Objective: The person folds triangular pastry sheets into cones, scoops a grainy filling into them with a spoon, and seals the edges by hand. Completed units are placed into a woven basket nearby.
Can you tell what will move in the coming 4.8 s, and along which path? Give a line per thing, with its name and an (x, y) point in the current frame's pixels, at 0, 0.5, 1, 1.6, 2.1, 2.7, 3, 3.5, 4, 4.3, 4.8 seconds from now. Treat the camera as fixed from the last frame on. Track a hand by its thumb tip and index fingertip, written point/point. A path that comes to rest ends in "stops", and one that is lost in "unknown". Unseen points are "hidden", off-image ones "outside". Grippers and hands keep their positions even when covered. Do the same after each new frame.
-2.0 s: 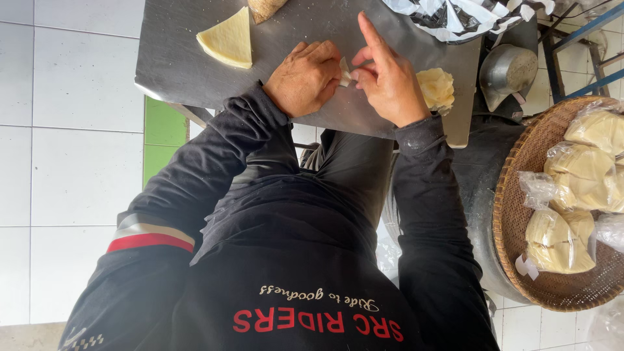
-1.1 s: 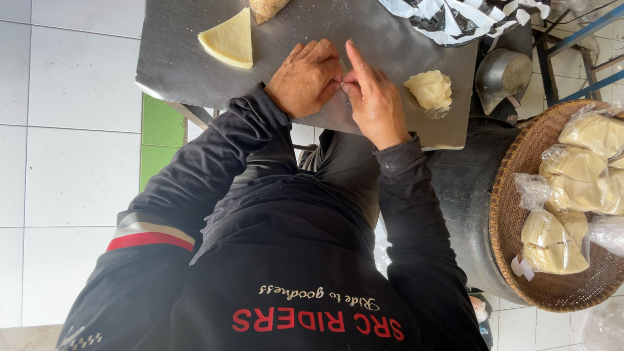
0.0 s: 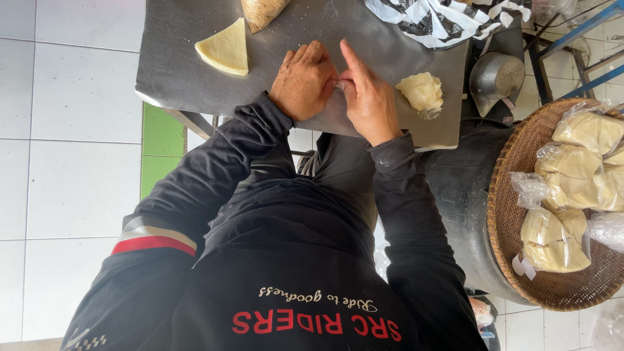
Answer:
rolled pastry sheet with filling: (336, 82) (337, 79) (338, 79) (334, 75) (333, 74) (334, 70) (336, 71) (334, 71) (336, 72) (337, 71) (341, 70)
left hand: (332, 83)/(331, 80) (330, 81)/(331, 78) (328, 85)/(328, 78) (328, 81)/(329, 77) (329, 80)/(329, 71) (331, 76)/(328, 65) (328, 75)/(326, 70) (321, 69)/(320, 66) (322, 77)/(328, 52) (331, 79)/(331, 47) (326, 72)/(329, 53)
right hand: (342, 84)/(346, 39) (343, 84)/(344, 38) (346, 82)/(346, 42) (339, 82)/(339, 77) (339, 80)/(338, 75) (342, 80)/(341, 76) (345, 80)/(341, 73) (345, 79)/(342, 77) (342, 79)/(340, 76) (344, 78)/(342, 74) (342, 80)/(346, 68)

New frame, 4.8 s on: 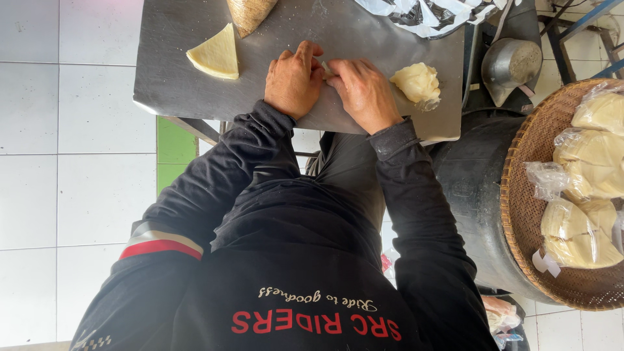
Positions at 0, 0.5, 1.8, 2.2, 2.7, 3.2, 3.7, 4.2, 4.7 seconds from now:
rolled pastry sheet with filling: (326, 70) (326, 75) (322, 66) (311, 62) (302, 47) (294, 40) (302, 32) (286, 58) (291, 64)
left hand: (316, 72)/(318, 53) (318, 74)/(320, 69) (317, 61)/(314, 59) (296, 67)/(295, 56) (289, 68)/(283, 49) (285, 67)/(277, 46) (286, 70)/(279, 51) (297, 75)/(301, 59) (295, 77)/(300, 60)
right hand: (330, 79)/(332, 68) (332, 78)/(332, 73) (334, 72)/(330, 67) (334, 74)/(322, 49) (344, 54)/outside (333, 64)/(305, 18) (322, 37)/outside (298, 75)/(318, 29) (306, 79)/(326, 41)

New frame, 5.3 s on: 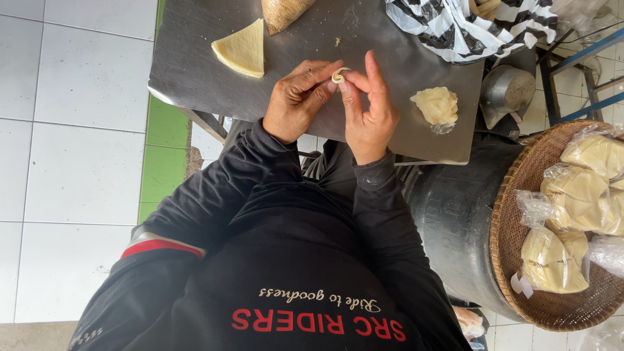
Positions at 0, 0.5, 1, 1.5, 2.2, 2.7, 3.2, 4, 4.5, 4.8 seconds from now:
rolled pastry sheet with filling: (339, 76) (332, 71) outside outside outside outside outside outside outside outside
left hand: (333, 88)/(342, 66) (321, 74)/(336, 71) outside outside outside outside outside outside outside outside
right hand: (341, 83)/(371, 52) (348, 80)/(377, 43) outside outside outside outside outside outside outside outside

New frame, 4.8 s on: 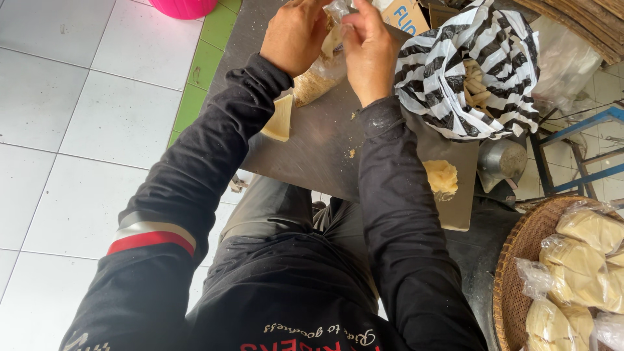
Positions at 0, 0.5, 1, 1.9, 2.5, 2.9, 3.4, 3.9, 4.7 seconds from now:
rolled pastry sheet with filling: (332, 37) (344, 35) (356, 99) (353, 173) (500, 270) (518, 327) stops
left hand: (318, 19)/(325, 1) (334, 32)/(333, 1) (348, 95)/(358, 60) (345, 165)/(348, 149) (270, 185)/(272, 176) (224, 214)/(223, 192) (228, 242)/(223, 225) (357, 281)/(358, 267) (311, 175)/(347, 199)
right hand: (348, 30)/(357, 2) (356, 29)/(363, 3) (372, 97)/(394, 68) (359, 191)/(370, 176) (510, 281)/(521, 277) (548, 316)/(569, 307) (380, 265)/(382, 250) (400, 261)/(389, 233) (326, 174)/(320, 134)

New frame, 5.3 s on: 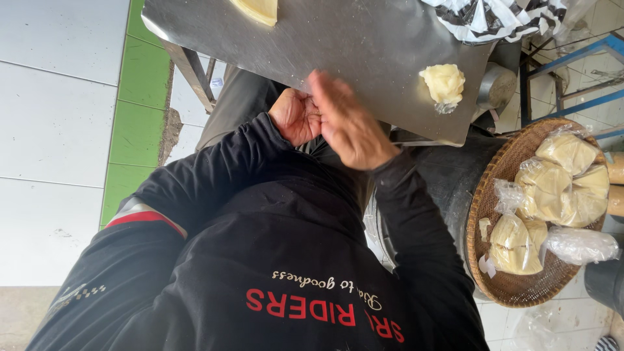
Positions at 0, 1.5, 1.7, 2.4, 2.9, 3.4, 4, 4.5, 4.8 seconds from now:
right hand: (325, 124)/(318, 74) outside outside (375, 60)/(312, 30) (369, 105)/(306, 99) (373, 137)/(361, 128) (341, 138)/(333, 131) (343, 139)/(335, 133) (351, 135)/(340, 129)

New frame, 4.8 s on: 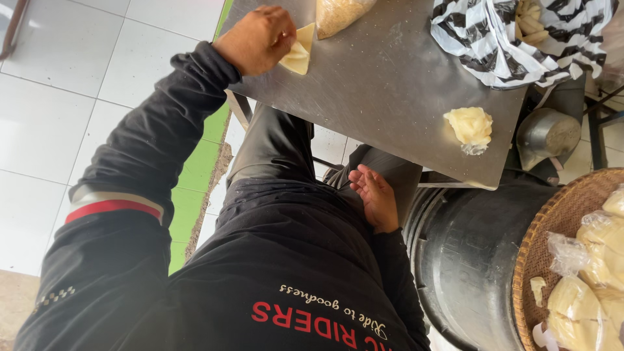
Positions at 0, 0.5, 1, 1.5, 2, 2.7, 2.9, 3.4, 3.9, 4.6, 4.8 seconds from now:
thin triangular pastry sheet: (297, 47) (308, 44) (296, 41) (374, 44) (399, 47) (396, 58) stops
left hand: (289, 39)/(290, 36) (304, 41)/(308, 38) (295, 48)/(290, 25) (295, 67)/(293, 58) (299, 67)/(293, 58) (276, 54)/(276, 42) (277, 56)/(273, 47) (276, 49)/(273, 48) (278, 52)/(276, 47) (278, 55)/(279, 48) (281, 60)/(280, 52)
right hand: (370, 173)/(360, 167) (324, 80)/(344, 52) (301, 54)/(305, 16) (390, 55)/(399, 36) (395, 63)/(407, 31) (314, 71)/(321, 28) (300, 64)/(297, 28) (302, 61)/(298, 29) (296, 59)/(295, 22) (296, 58)/(302, 21) (302, 53)/(310, 14)

